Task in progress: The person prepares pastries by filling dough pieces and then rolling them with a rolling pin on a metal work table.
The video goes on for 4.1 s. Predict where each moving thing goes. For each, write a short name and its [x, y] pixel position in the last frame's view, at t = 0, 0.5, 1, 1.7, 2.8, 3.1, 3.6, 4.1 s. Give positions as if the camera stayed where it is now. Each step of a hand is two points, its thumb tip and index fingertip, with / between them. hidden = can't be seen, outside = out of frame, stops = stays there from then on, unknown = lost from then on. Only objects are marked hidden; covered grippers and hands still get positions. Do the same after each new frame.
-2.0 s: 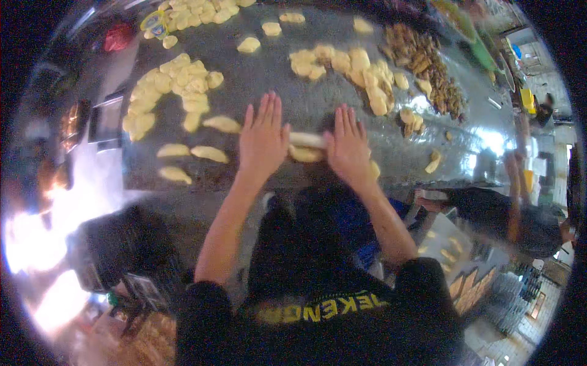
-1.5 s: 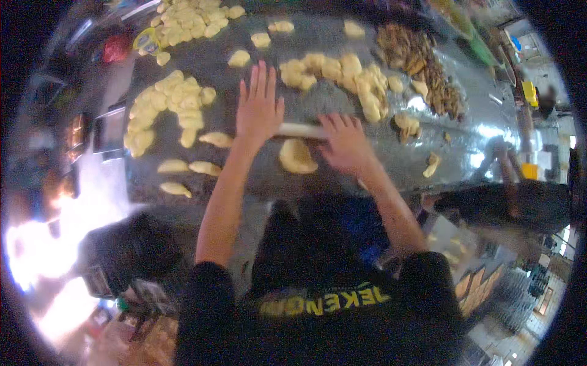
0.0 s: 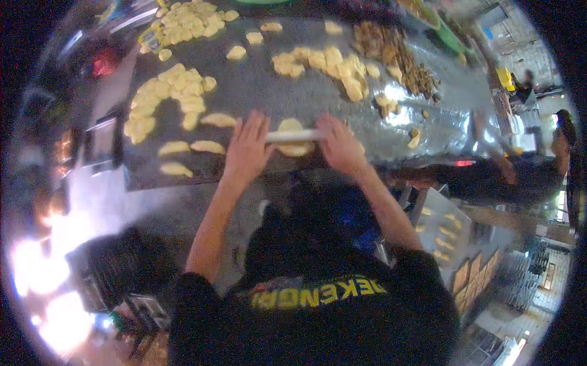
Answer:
white rolling pin: [294, 136] [306, 128] [356, 111] stops
pale yellow pastry dough piece: [293, 140] [293, 140] [294, 142] [288, 123] [231, 95] stops
pale yellow pastry dough piece: [237, 52] [237, 52] [237, 52] [237, 52] [239, 52] [199, 95] [219, 118] hidden
left hand: [269, 143]/[268, 122] [278, 157]/[275, 128] [284, 161]/[281, 147] [263, 90]/[244, 76] [161, 173]/[144, 162] [180, 135]/[171, 119] [251, 121]/[251, 105] [215, 95]/[209, 81]
right hand: [327, 144]/[321, 129] [344, 144]/[343, 129] [323, 151]/[319, 136] [315, 100]/[317, 92] [244, 55]/[245, 45] [211, 101]/[211, 92] [236, 133]/[233, 118] outside

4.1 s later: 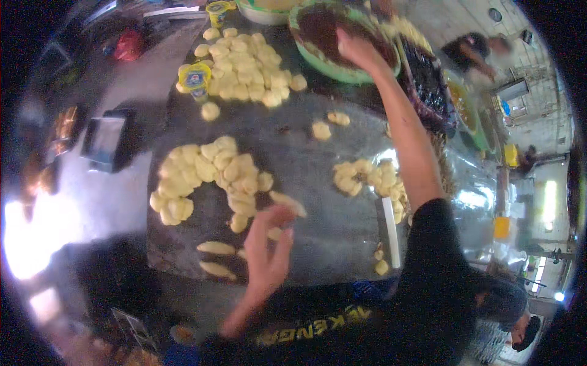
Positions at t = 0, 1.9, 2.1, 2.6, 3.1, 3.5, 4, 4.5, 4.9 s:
pale yellow pastry dough piece: hidden [371, 253] [382, 249] [389, 251] [369, 272] [321, 307] [318, 296] [330, 256] [329, 258]
brown filling slice: hidden hidden [447, 203] [450, 211] [366, 272] hidden hidden hidden hidden
left hand: [289, 232]/[283, 210] [362, 250]/[359, 240] [373, 252]/[369, 238] [381, 252]/[375, 239] [353, 269]/[358, 259] [321, 303]/[327, 295] [311, 297]/[317, 288] [311, 263]/[312, 253] [306, 273]/[309, 255]
right hand: [336, 30]/[341, 39] [447, 214]/[447, 212] [447, 205]/[448, 204] [453, 213]/[449, 209] [370, 286]/[370, 282] [326, 302]/[330, 295] [336, 295]/[335, 290] [348, 258]/[349, 252] [379, 246]/[390, 237]

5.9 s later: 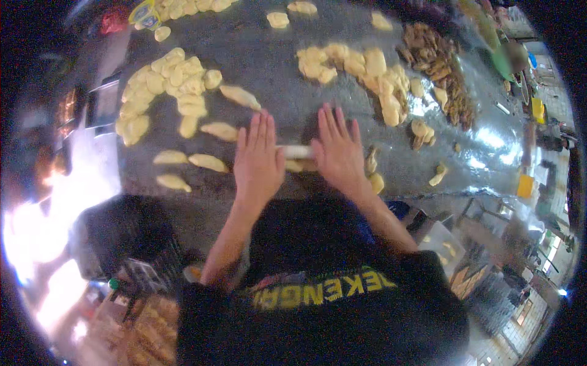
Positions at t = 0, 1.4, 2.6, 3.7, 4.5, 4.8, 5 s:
white rolling pin: [295, 152] [301, 144] [295, 130] [367, 99] stops
pale yellow pastry dough piece: [296, 165] [296, 165] [296, 165] [299, 120] [272, 67] [296, 110] [349, 158]
tapered rolled pastry: [221, 131] [221, 131] [221, 131] [221, 131] [237, 107] [225, 106] [221, 107]
left hand: [282, 150]/[270, 118] [269, 159]/[272, 138] [282, 145]/[280, 115] [276, 70]/[249, 52] [228, 122]/[225, 106] [219, 116]/[216, 103] [213, 116]/[214, 104]
right hand: [316, 144]/[323, 112] [342, 163]/[333, 146] [330, 139]/[327, 120] [333, 86]/[340, 78] [286, 66]/[278, 61] [291, 125]/[297, 114] [336, 170]/[349, 156]

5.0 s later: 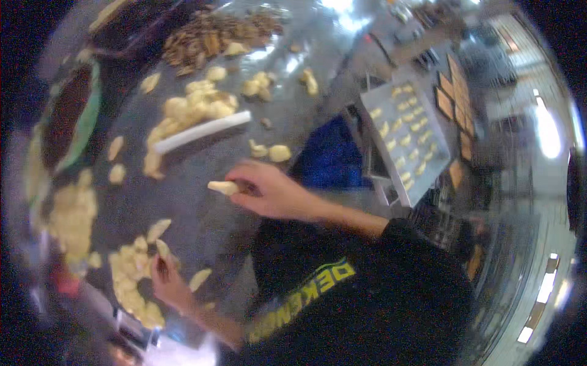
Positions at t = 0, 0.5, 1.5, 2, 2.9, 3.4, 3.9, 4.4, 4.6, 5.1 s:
pale yellow pastry dough piece: [225, 188] [383, 138] [195, 186] [198, 189] [175, 249] stops
pale yellow pastry dough piece: [117, 173] [117, 173] [117, 173] [117, 173] [118, 179] [207, 234] [262, 207] [76, 132] [55, 140] [65, 139]
tapered rolled pastry: [163, 250] [268, 221] [203, 217] [197, 240] [199, 255] stops
left hand: [166, 260]/[158, 254] [266, 221]/[259, 212] [208, 227]/[198, 216] [199, 253]/[188, 242] [200, 267]/[181, 258] [207, 244]/[196, 236] [270, 186]/[258, 183] [195, 238]/[157, 239] [184, 260]/[170, 255] [176, 269]/[170, 262]
right hand: [234, 198]/[230, 181] [378, 144]/[380, 133] [212, 187]/[197, 177] [207, 190]/[198, 183] [122, 181]/[118, 173] [225, 228]/[208, 225] [268, 182]/[254, 192] [74, 119]/[81, 127] [45, 152]/[57, 132] [53, 147]/[59, 130]

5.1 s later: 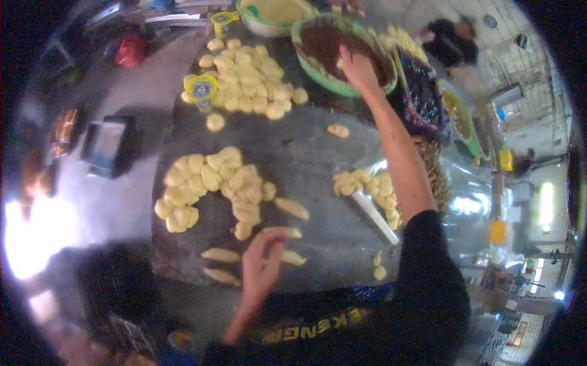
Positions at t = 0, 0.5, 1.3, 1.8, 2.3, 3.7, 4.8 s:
pale yellow pastry dough piece: [341, 62] [367, 140] [363, 286] [350, 253] [356, 255] [342, 268] [338, 261]
brown filling slice: hidden hidden hidden [412, 199] [359, 258] hidden hidden
left hand: [280, 246]/[284, 237] [305, 255]/[309, 244] [355, 280]/[360, 274] [340, 252]/[342, 241] [346, 253]/[349, 242] [323, 270]/[325, 267] [320, 269]/[320, 264]
right hand: [338, 51]/[343, 49] [380, 118]/[361, 142] [372, 286]/[363, 280] [408, 208]/[411, 202] [369, 258]/[368, 253] [355, 268]/[356, 263] [373, 249]/[376, 242]

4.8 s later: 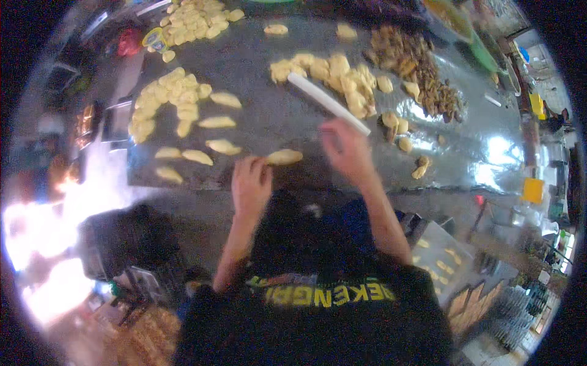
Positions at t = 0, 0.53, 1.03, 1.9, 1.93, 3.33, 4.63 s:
white rolling pin: [328, 104] [328, 104] [328, 104] [295, 160] [297, 158] [294, 136] [295, 169]
pale yellow pastry dough piece: [283, 157] [295, 168] stops
left hand: [265, 168]/[262, 161] [269, 179]/[269, 169] [315, 193]/[316, 166] [282, 161]/[272, 133] [283, 156]/[271, 129] unknown
right hand: [325, 139]/[326, 129] [319, 178]/[316, 168] [335, 163]/[333, 143] [314, 161]/[312, 137] [313, 157]/[313, 132] [314, 127]/[311, 109] [326, 177]/[319, 163]

